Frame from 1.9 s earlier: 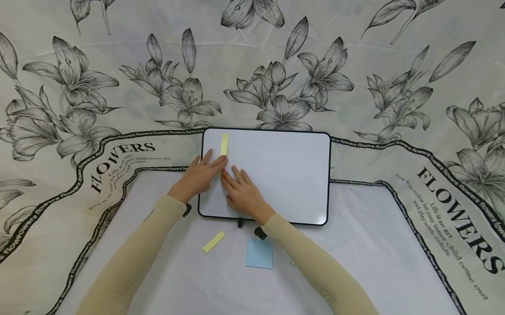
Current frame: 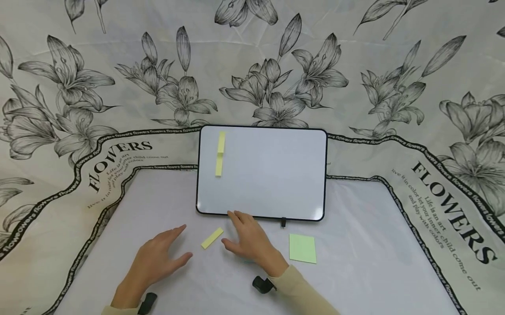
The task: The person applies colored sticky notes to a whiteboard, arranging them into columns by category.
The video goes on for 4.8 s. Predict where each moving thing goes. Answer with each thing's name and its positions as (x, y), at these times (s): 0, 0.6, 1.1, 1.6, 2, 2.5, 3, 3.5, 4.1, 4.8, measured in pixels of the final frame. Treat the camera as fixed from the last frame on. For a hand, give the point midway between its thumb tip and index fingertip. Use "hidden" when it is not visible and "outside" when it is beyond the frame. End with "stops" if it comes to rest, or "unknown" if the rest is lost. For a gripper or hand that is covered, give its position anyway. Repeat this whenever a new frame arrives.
left hand: (197, 239) (189, 252) (187, 255) (189, 253) (193, 252) (202, 254) (210, 247) (216, 251) (217, 257) (218, 257)
right hand: (234, 225) (219, 235) (214, 243) (215, 242) (216, 239) (219, 239) (223, 230) (224, 230) (225, 228) (229, 221)

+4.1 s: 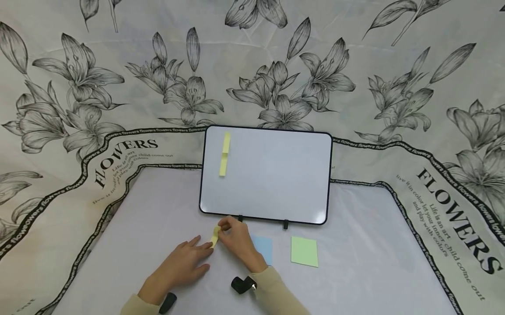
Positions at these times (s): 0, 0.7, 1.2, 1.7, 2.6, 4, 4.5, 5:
narrow yellow sticky note: (216, 233) (218, 232) (220, 226) (227, 195) (222, 178) (220, 183) (220, 186) (220, 190)
right hand: (228, 228) (232, 221) (233, 211) (238, 191) (231, 177) (230, 183) (228, 190) (230, 198)

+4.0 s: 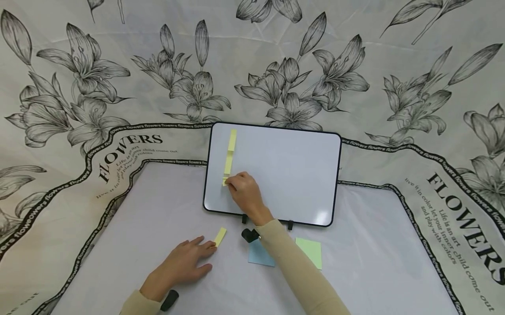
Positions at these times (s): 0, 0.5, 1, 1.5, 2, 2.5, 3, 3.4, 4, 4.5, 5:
right hand: (235, 182) (234, 189) (235, 197) (236, 198) stops

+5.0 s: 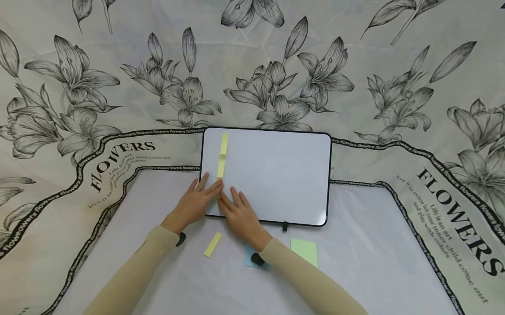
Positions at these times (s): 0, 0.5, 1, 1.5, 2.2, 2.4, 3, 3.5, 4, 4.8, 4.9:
left hand: (221, 195) (222, 194) (218, 201) (231, 222) (240, 249) (241, 253) (240, 258) (244, 259) stops
right hand: (230, 205) (231, 206) (236, 215) (253, 228) (273, 254) (278, 260) (280, 262) (273, 259) stops

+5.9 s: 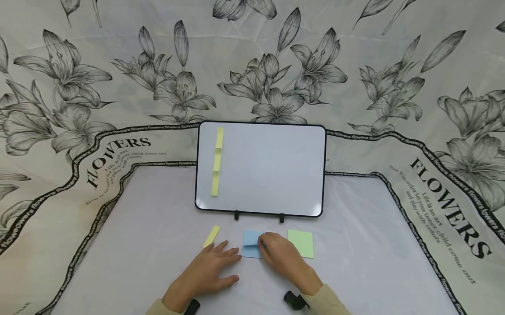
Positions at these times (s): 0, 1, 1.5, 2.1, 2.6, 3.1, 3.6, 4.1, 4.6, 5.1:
blue square sticky note: (253, 240) (254, 237) (255, 233) (256, 224) (264, 192) (263, 165) (259, 142) (260, 132) stops
right hand: (266, 243) (268, 237) (268, 229) (268, 216) (276, 188) (277, 163) (274, 140) (276, 130) stops

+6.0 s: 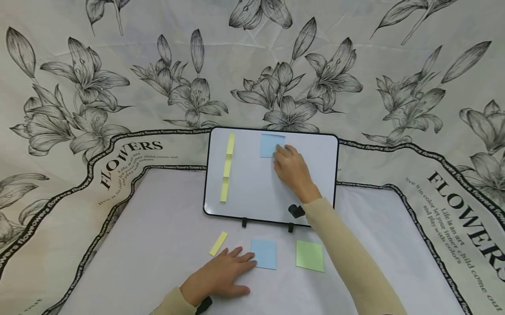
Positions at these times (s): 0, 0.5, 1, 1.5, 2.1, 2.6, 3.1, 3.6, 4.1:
left hand: (262, 275) (266, 205) (275, 164) (283, 150) (283, 147) (300, 148) (290, 147) (302, 147) (291, 145)
right hand: (283, 157) (283, 163) (285, 165) (283, 171) (283, 176) stops

